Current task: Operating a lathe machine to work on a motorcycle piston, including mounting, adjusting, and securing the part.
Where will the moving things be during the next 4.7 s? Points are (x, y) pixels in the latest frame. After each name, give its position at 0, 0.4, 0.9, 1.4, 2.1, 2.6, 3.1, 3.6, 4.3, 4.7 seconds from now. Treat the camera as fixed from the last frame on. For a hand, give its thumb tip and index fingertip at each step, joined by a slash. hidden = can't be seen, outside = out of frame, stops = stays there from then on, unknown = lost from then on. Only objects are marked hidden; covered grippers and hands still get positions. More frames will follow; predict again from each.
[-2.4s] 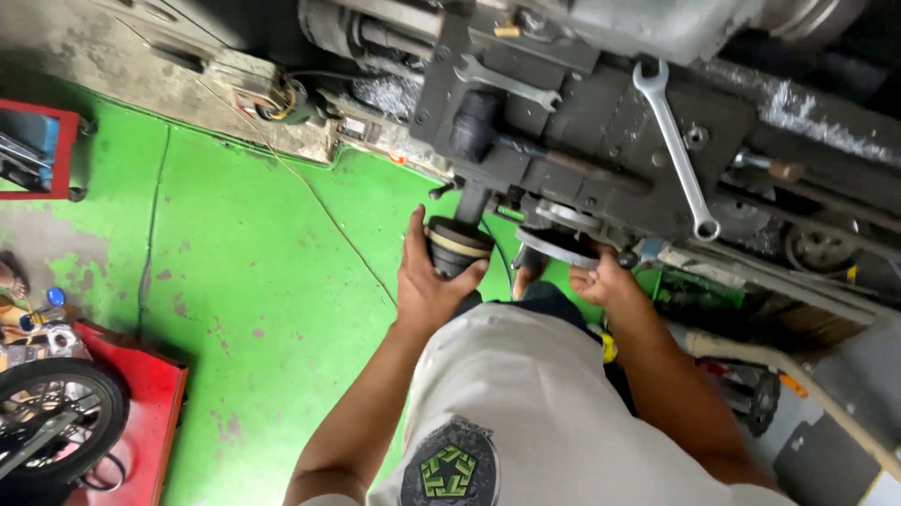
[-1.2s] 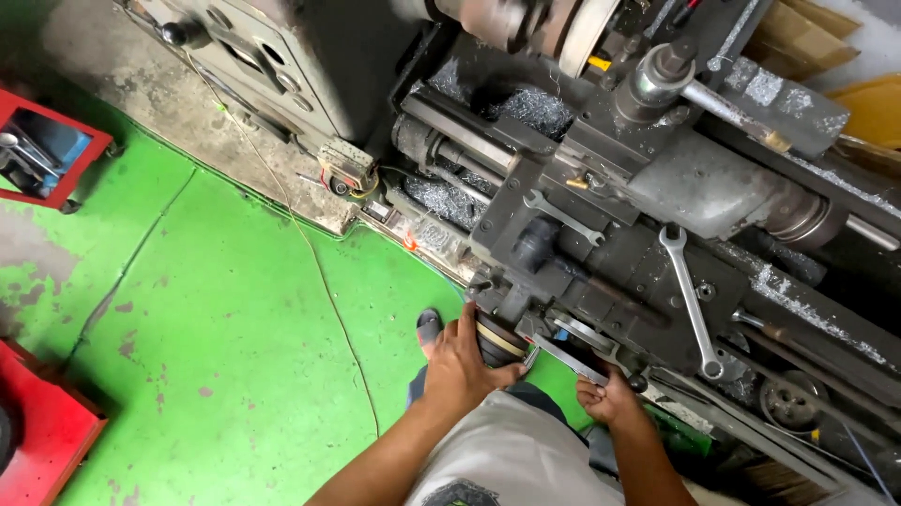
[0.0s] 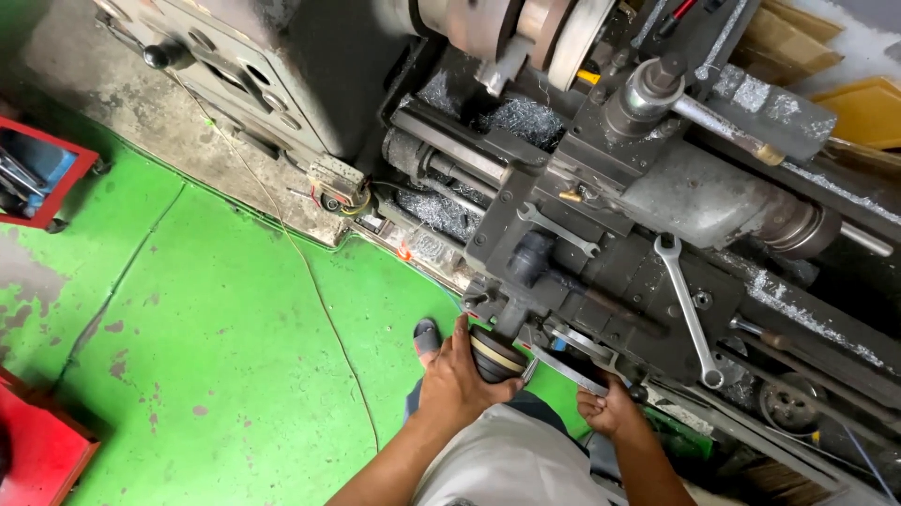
left hand: (518, 385)/(462, 315) (521, 384)/(464, 312) (519, 381)/(463, 313) (520, 381)/(463, 313) (506, 373)/(475, 318) (459, 341)/(506, 349) (533, 406)/(477, 326) (599, 400)/(548, 342) (579, 394)/(551, 355) (588, 399)/(551, 358)

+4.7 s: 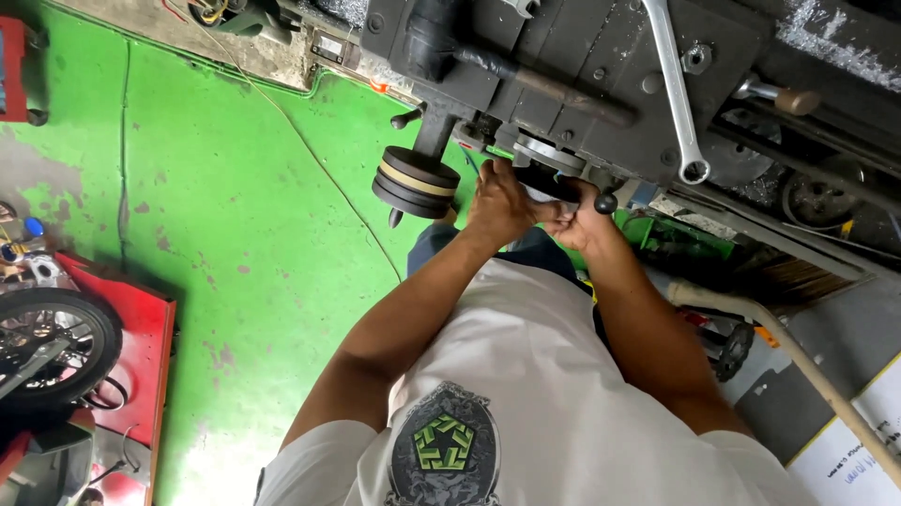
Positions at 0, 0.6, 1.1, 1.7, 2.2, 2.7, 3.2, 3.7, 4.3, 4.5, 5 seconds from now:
left hand: (552, 212)/(510, 171) (566, 221)/(500, 155) (449, 212)/(371, 146) (441, 199)/(369, 132) (435, 205)/(364, 118) (441, 202)/(369, 121) (430, 198)/(368, 124) (433, 199)/(372, 124) stops
right hand: (557, 179)/(560, 192) (566, 184)/(568, 199) (569, 184)/(568, 195) (573, 185)/(578, 196) (575, 188)/(576, 193) (568, 186)/(579, 196) (573, 186)/(577, 194) stops

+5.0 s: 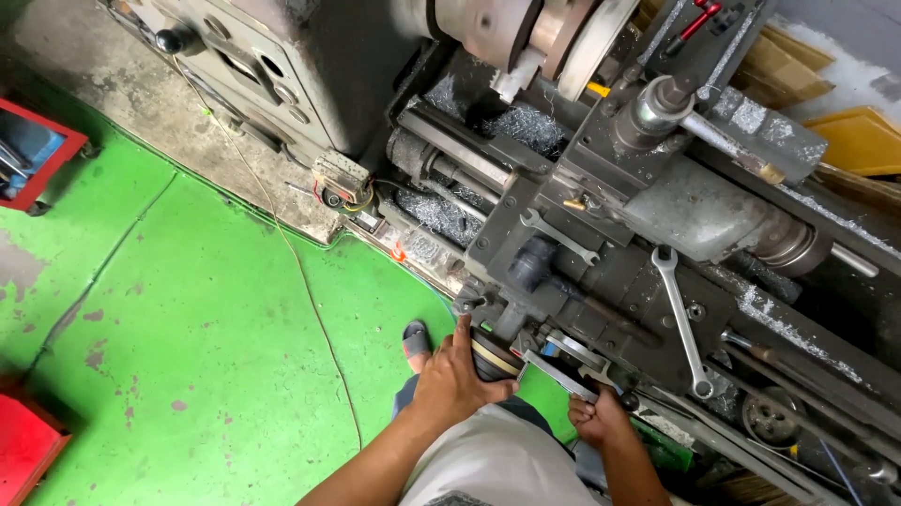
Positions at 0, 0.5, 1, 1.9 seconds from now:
black feed dial with brass ring: (493, 357) (490, 359) (487, 360) (478, 369)
left hand: (517, 387)/(465, 314) (479, 362)/(464, 328) (456, 348)/(504, 356) (583, 409)/(527, 356)

